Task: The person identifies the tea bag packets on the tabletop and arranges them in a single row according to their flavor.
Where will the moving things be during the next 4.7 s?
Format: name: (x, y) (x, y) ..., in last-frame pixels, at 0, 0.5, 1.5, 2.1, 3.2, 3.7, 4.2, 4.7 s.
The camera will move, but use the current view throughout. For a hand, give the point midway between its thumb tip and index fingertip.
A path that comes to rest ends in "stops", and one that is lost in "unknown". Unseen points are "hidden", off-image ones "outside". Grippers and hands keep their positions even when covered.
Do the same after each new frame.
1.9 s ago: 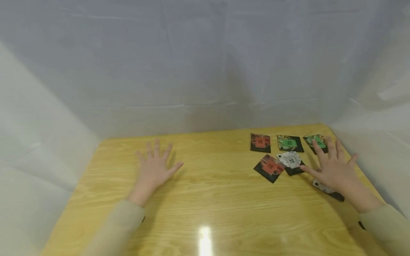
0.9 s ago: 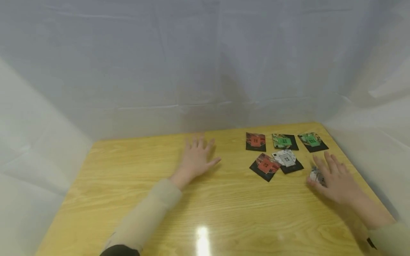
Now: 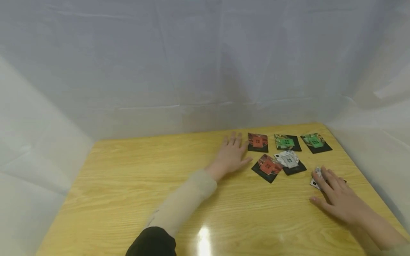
red and black tea bag packet: (258, 142) (258, 142) (246, 143) (228, 147) hidden (160, 161) (145, 161) (138, 163)
left hand: (244, 148) (259, 150) (249, 154) (231, 158) unknown

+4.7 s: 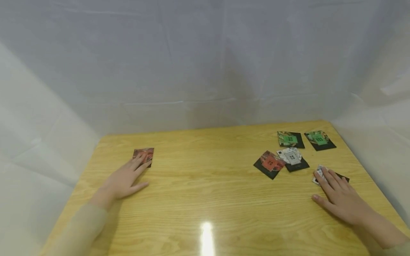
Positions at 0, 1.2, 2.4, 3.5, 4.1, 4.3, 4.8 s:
red and black tea bag packet: (270, 164) (270, 164) (270, 164) (269, 164) (262, 162) (255, 161) (235, 155)
left hand: (147, 170) (186, 149) (241, 161) (264, 176) (256, 174) (250, 172) (231, 166)

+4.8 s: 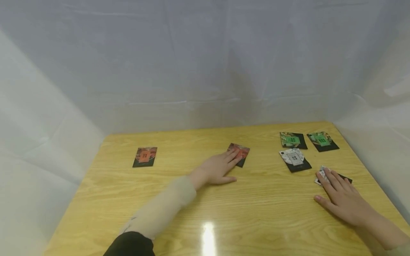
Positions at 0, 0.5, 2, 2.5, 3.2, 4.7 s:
red and black tea bag packet: (238, 155) (214, 153) (175, 156) stops
left hand: (234, 166) (214, 163) (177, 164) (176, 163) (190, 161) (271, 162)

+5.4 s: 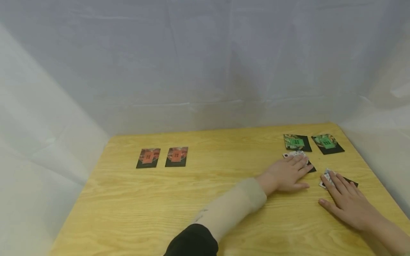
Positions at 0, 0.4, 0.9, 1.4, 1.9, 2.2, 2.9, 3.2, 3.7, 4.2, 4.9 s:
white and black tea bag packet: (299, 162) (298, 162) (290, 163) (274, 163) (254, 161) (245, 160) (219, 159) (212, 157) (207, 155) stops
white and black tea bag packet: (338, 183) (338, 183) (338, 183) (338, 183) (338, 183) (338, 183) (338, 183) (338, 183) (338, 183) (328, 180) (295, 169)
left hand: (303, 173) (301, 176) (291, 177) (272, 175) (252, 174) (242, 173) (217, 169) (211, 166) (206, 166) stops

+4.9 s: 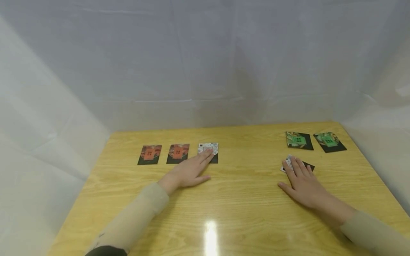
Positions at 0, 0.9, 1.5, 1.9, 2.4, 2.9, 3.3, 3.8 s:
white and black tea bag packet: (297, 167) (256, 154) (245, 150) (245, 150) (245, 150) (242, 150) stops
right hand: (272, 170) (236, 156) (226, 150) (235, 155) (239, 159) (235, 160) (233, 160) (227, 159)

